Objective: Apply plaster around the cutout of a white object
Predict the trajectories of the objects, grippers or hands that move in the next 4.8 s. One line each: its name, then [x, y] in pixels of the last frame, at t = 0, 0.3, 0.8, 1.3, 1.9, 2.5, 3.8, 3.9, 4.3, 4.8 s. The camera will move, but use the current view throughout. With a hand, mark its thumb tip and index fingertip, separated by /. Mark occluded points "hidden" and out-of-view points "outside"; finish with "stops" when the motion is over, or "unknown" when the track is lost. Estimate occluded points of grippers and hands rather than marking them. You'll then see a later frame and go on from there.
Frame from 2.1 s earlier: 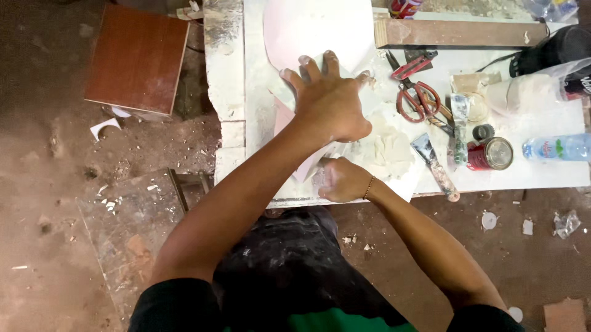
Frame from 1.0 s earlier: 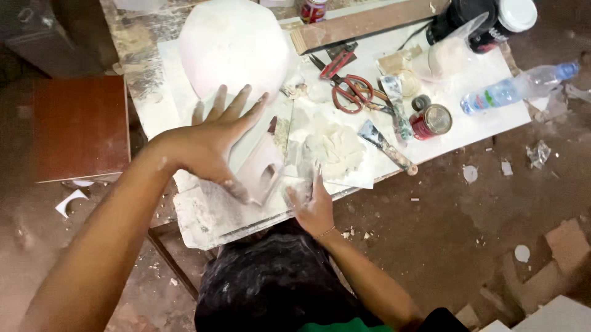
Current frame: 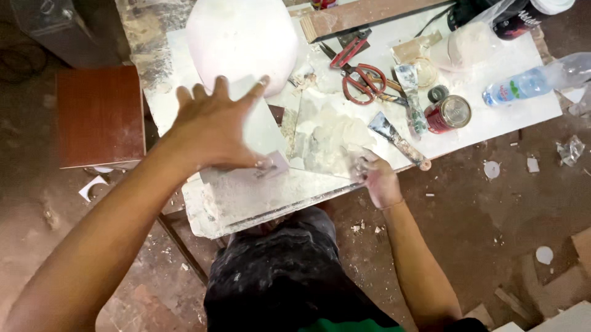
white faceted box with arched cutouts: [242, 140] [238, 138] [223, 152] [222, 152] [221, 155] [230, 147] [240, 151] [239, 151] [243, 149] [241, 145]
left hand: [271, 171]/[267, 77] [279, 141]/[240, 68] [253, 127]/[216, 77] [247, 125]/[209, 80] [249, 122]/[210, 80] [262, 104]/[216, 75] [282, 118]/[241, 83] [284, 115]/[242, 78] [287, 112]/[246, 93] [281, 108]/[240, 95]
right hand: [359, 164]/[351, 151] [330, 192]/[333, 165] [377, 172]/[348, 153] [392, 161]/[377, 152] [377, 175]/[343, 139] [310, 185]/[294, 175] [299, 201]/[278, 192] [303, 192]/[295, 175] [310, 179]/[282, 162] [305, 180]/[283, 166]

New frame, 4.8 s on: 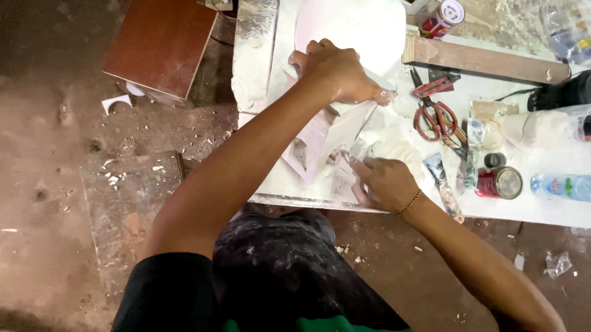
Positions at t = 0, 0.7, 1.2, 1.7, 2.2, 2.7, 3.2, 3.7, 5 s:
left hand: [392, 104]/[349, 76] [394, 100]/[350, 69] [388, 114]/[355, 66] [393, 121]/[361, 65] [391, 122]/[360, 64] [390, 123]/[358, 65] [390, 109]/[348, 67] [393, 111]/[355, 58] [391, 121]/[357, 65]
right hand: [359, 181]/[345, 158] [353, 199]/[341, 174] [340, 202]/[333, 172] [315, 234]/[318, 179] [351, 203]/[346, 175] [379, 166]/[401, 152] [398, 198]/[373, 187] [334, 196]/[332, 165] [320, 204]/[325, 168]

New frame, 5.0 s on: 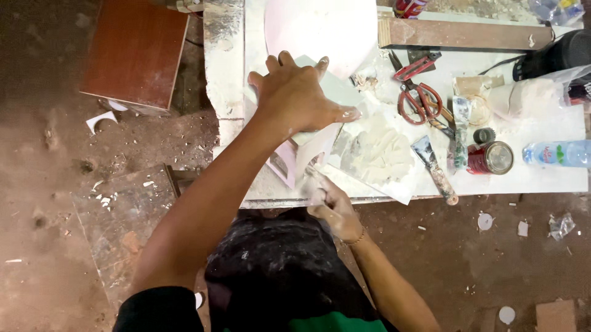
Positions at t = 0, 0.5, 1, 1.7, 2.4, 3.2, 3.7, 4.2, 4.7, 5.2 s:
white faceted box with arched cutouts: [297, 127] [301, 130] [303, 124] [309, 125] [307, 122] [312, 121] [311, 121] [310, 122] [303, 126] [307, 131]
left hand: [363, 116]/[324, 61] [365, 122]/[328, 63] [368, 107]/[329, 67] [373, 105]/[331, 83] [373, 104]/[331, 79] [373, 101]/[334, 71] [371, 100]/[329, 70] [372, 106]/[330, 79] [371, 103]/[322, 85] [375, 118]/[331, 75]
right hand: [307, 205]/[308, 168] [319, 213]/[309, 172] [332, 184]/[328, 163] [319, 206]/[310, 162] [341, 192]/[328, 167] [345, 178]/[326, 154] [336, 197]/[319, 164] [319, 209]/[309, 172] [299, 215]/[317, 167] [347, 196]/[316, 164]

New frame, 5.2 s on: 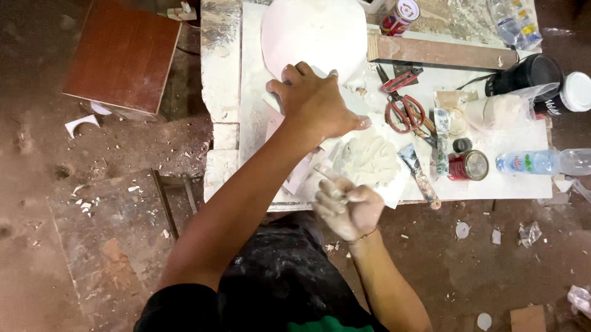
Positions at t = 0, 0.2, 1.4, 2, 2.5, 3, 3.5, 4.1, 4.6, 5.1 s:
left hand: [371, 123]/[330, 83] [361, 120]/[326, 83] [365, 117]/[325, 87] [369, 114]/[327, 88] [371, 107]/[331, 81] [370, 109]/[332, 84] [362, 111]/[322, 80] [369, 128]/[331, 81] [380, 129]/[340, 97] [379, 128]/[347, 91]
right hand: [345, 197]/[315, 166] [369, 198]/[335, 166] [356, 189]/[342, 177] [344, 185]/[322, 165] [351, 180]/[324, 159] [336, 189]/[323, 162] [323, 218]/[312, 188] [318, 219]/[307, 171] [351, 181]/[324, 162] [346, 179]/[330, 166]

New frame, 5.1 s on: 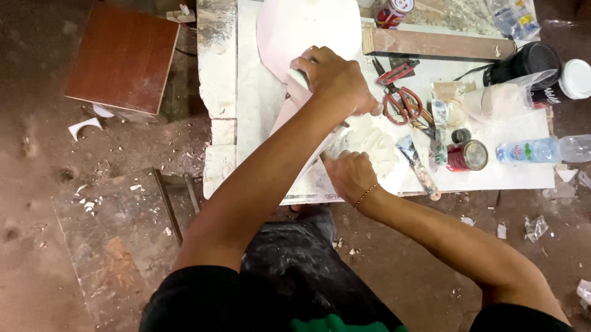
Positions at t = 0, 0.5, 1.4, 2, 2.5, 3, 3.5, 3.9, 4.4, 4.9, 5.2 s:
white faceted box with arched cutouts: [312, 124] [311, 123] [302, 114] [294, 123] [299, 119] [303, 120] [299, 120] [303, 118] [306, 121] stops
left hand: [376, 116]/[343, 81] [373, 105]/[334, 85] [367, 91]/[323, 63] [352, 107]/[319, 69] [363, 105]/[323, 80] [364, 104]/[325, 86] [364, 98]/[318, 76] [366, 93]/[316, 67] [366, 101]/[323, 65] [374, 114]/[329, 78] [372, 110]/[328, 82]
right hand: [345, 170]/[329, 158] [320, 198]/[306, 174] [342, 140]/[349, 147] [355, 184]/[342, 168] [317, 194]/[311, 156] [346, 172]/[316, 153] [313, 199]/[313, 157] [285, 208]/[303, 170] [307, 190]/[317, 163] [323, 184]/[323, 173] [323, 180]/[319, 170]

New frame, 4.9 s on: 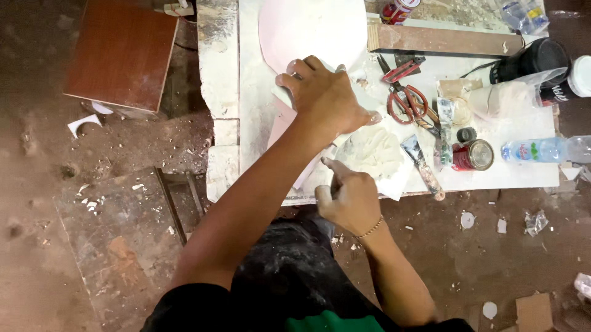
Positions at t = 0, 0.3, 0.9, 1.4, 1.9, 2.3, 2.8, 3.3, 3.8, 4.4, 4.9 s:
white faceted box with arched cutouts: [309, 129] [308, 128] [312, 125] [303, 126] [302, 128] [307, 124] [305, 127] [302, 132] [305, 128] [304, 125] [317, 119]
left hand: [379, 119]/[334, 82] [378, 116]/[332, 86] [378, 110]/[333, 83] [369, 106]/[321, 79] [368, 112]/[325, 82] [374, 108]/[328, 80] [368, 110]/[323, 71] [362, 118]/[324, 74] [367, 113]/[328, 82] [371, 106]/[326, 69] [376, 85]/[325, 56]
right hand: [327, 189]/[327, 178] [327, 184]/[323, 174] [344, 156]/[338, 147] [308, 219]/[306, 173] [348, 195]/[346, 156] [338, 156]/[342, 148] [335, 211]/[310, 171] [367, 183]/[353, 181] [340, 192]/[328, 172] [310, 229]/[305, 181] [332, 222]/[329, 191]

